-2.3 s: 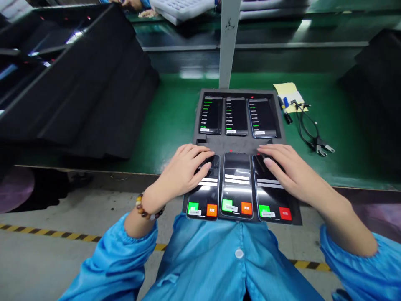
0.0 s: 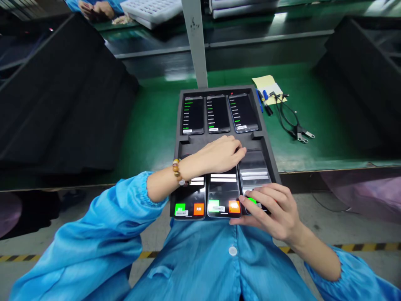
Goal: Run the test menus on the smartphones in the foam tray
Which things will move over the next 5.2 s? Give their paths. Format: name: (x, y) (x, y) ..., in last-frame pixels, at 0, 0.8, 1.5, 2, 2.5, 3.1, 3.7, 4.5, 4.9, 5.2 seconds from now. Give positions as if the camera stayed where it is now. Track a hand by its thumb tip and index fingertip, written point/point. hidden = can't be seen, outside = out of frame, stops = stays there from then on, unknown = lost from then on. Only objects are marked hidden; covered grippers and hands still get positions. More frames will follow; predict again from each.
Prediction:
smartphone with white label: (224, 186) (226, 173) (225, 183) stops
blue-edged smartphone with white label: (256, 177) (265, 175) (256, 178) stops
left hand: (246, 149)/(239, 156) (249, 138)/(240, 151) (199, 161)/(207, 153) (164, 216)/(179, 205) (166, 186)/(177, 176) (170, 177)/(182, 168) (197, 174)/(206, 170) (198, 181)/(203, 175) (201, 182)/(201, 177) (200, 180)/(205, 172)
right hand: (236, 213)/(238, 204) (242, 200)/(252, 163) (236, 230)/(224, 213) (285, 195)/(269, 178) (259, 185)/(244, 171) (259, 183)/(262, 163) (244, 174)/(257, 158) (243, 169)/(262, 153) (241, 168)/(260, 158) (233, 172)/(250, 157)

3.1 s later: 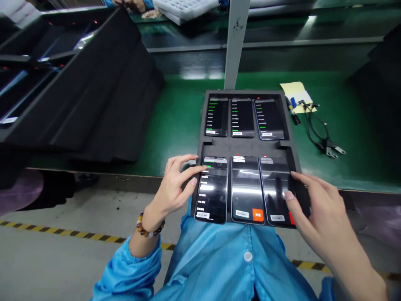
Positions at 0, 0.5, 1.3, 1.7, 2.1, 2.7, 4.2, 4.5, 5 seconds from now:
left hand: (195, 176)/(206, 168) (221, 177)/(228, 173) (221, 183)/(225, 178) (225, 185)/(223, 180) (223, 183)/(227, 176) (216, 185)/(227, 177) (206, 166)/(216, 164) (220, 181)/(228, 177) (223, 180)/(228, 169)
right hand: (287, 195)/(290, 174) (269, 182)/(283, 168) (267, 177)/(290, 163) (265, 176)/(287, 168) (259, 180)/(279, 167) (237, 186)/(251, 170) (245, 197)/(250, 175) (247, 195)/(252, 175) (250, 190)/(256, 171)

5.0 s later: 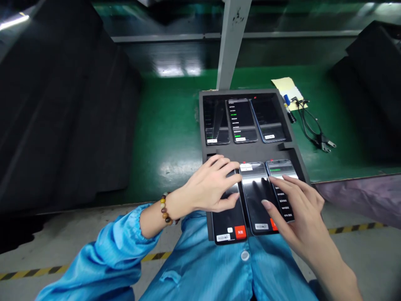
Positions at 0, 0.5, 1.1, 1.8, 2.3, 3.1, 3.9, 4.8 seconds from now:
left hand: (237, 195)/(238, 181) (232, 174)/(232, 164) (222, 173)/(220, 162) (212, 161)/(217, 154) (212, 179)/(209, 163) (215, 192)/(220, 183) (250, 205)/(258, 196) (219, 194)/(226, 183)
right hand: (268, 203)/(271, 181) (251, 194)/(263, 175) (247, 184)/(266, 167) (315, 192)/(320, 173) (315, 200)/(310, 185) (316, 193)/(301, 180) (317, 205)/(301, 193) (321, 209)/(306, 197)

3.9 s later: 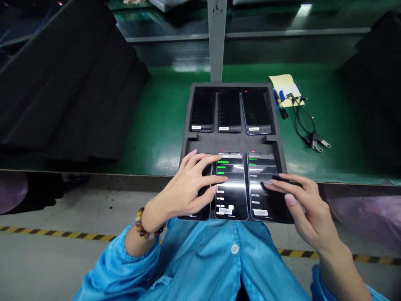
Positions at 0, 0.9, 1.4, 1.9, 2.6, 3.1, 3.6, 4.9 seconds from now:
short black adapter cable: (305, 123) (305, 123) (305, 123) (305, 123) (307, 130) hidden hidden (273, 231)
left hand: (215, 187)/(227, 181) (186, 173)/(199, 166) (164, 202)/(183, 193) (169, 194)/(186, 183) (172, 171)/(187, 160) (173, 191)/(190, 182) (203, 183)/(218, 176) (271, 163)/(257, 161)
right hand: (286, 199)/(272, 185) (290, 204)/(275, 189) (274, 213)/(255, 197) (337, 139)/(337, 133) (301, 93)/(302, 106) unknown

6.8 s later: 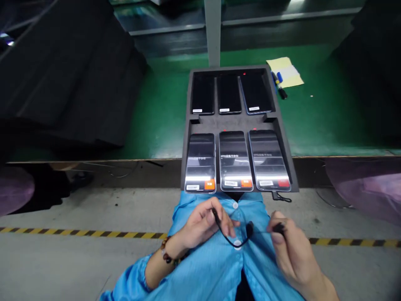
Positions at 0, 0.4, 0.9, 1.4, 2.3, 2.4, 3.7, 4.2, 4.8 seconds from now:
short black adapter cable: (266, 231) (242, 199) (240, 198) (241, 196) (246, 197) stops
short black adapter cable: (231, 239) (188, 215) hidden hidden (168, 224) (170, 227) (205, 202) (217, 204) (217, 204)
left hand: (212, 213)/(218, 221) (168, 191)/(174, 206) (207, 129)/(210, 131) (225, 129)/(228, 132) (139, 235)/(160, 243) (142, 226)/(166, 231) (198, 128)/(202, 137) (186, 127)/(199, 129) (186, 155)/(187, 140)
right hand: (273, 233)/(267, 233) (240, 208)/(246, 210) (239, 206)/(244, 207) (242, 201)/(242, 200) (162, 232)/(165, 236) (165, 232)/(167, 234) (202, 205)/(204, 203) (285, 208)/(280, 192) (265, 205)/(251, 189)

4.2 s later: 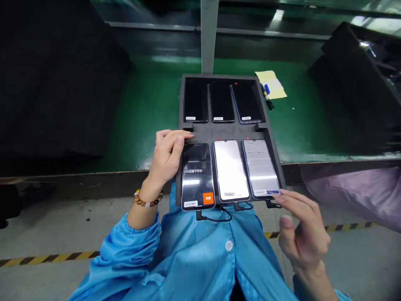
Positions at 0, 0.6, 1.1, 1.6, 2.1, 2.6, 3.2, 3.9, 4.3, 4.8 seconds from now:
left hand: (182, 138)/(194, 138) (182, 167)/(182, 151) (198, 185)/(186, 155) (201, 183)/(188, 155) (198, 181)/(188, 154) (198, 181)/(188, 154) (204, 185)/(189, 151) (206, 197)/(191, 154) (199, 173)/(187, 148) (199, 166)/(187, 144)
right hand: (281, 217)/(277, 203) (263, 215)/(250, 201) (273, 210)/(260, 195) (285, 187)/(274, 170) (256, 187)/(242, 173) (286, 179)/(279, 160) (282, 168)/(278, 150) stops

